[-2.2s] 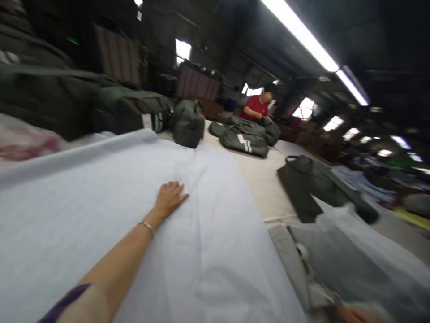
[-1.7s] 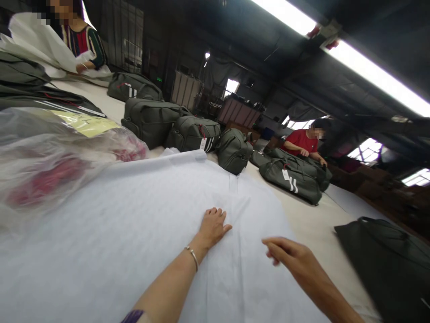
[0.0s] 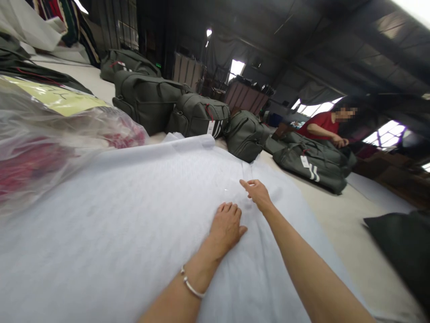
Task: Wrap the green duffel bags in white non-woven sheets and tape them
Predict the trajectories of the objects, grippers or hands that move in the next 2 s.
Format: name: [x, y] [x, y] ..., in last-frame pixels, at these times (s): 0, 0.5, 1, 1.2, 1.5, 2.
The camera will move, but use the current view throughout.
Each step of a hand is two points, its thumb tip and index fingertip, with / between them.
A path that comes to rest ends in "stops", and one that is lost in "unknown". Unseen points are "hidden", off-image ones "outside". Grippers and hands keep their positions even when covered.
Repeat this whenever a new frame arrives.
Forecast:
white non-woven sheet: [181, 229] [181, 229] [178, 313] outside outside outside

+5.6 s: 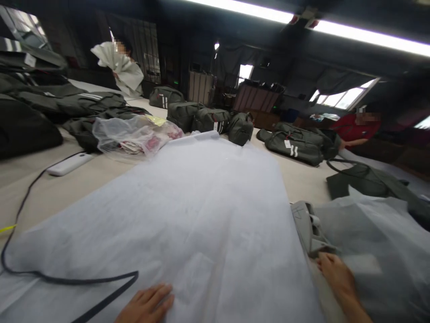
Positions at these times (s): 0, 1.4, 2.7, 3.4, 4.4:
white non-woven sheet: [195, 220] [195, 220] [195, 220] [207, 211] [212, 212]
left hand: [151, 322]/[173, 300] outside/[179, 301] [179, 269]/[190, 252] outside outside
right hand: [310, 245]/[311, 251] [210, 213]/[214, 215] [209, 180]/[218, 172] [190, 248]/[195, 231] [190, 243]/[195, 229]

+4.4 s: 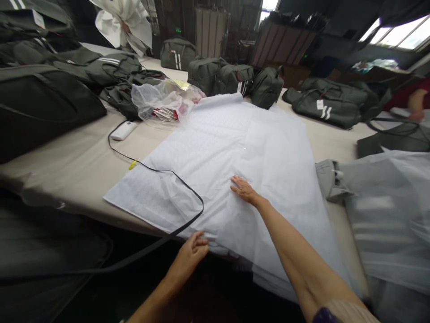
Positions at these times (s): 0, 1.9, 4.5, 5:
white non-woven sheet: [235, 170] [239, 167] [225, 173] [225, 173]

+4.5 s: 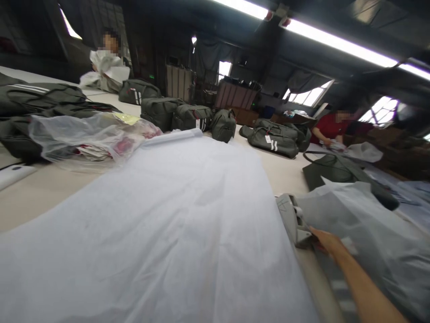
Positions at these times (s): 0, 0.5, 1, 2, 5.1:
white non-woven sheet: [181, 224] [181, 224] [184, 234] [195, 222] [196, 226]

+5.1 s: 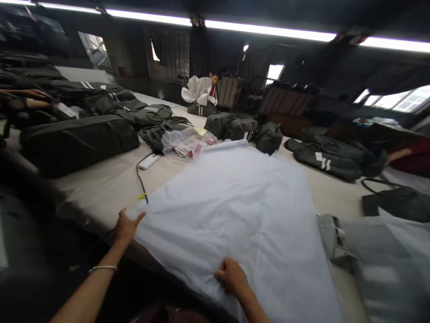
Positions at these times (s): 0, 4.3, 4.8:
white non-woven sheet: [239, 215] [214, 208] [214, 208]
green duffel bag: [396, 203] hidden [333, 206]

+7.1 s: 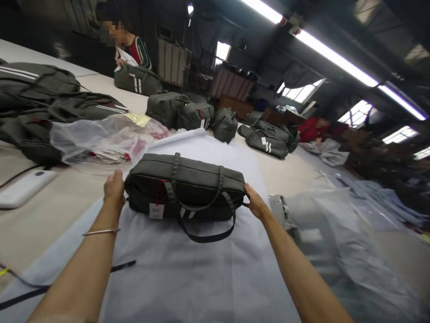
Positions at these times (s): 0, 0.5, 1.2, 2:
green duffel bag: [186, 187] [193, 192] [193, 190] [190, 198]
right hand: [245, 183]/[239, 183] [247, 190]/[246, 186] [210, 210]/[203, 210] [224, 204]/[221, 206]

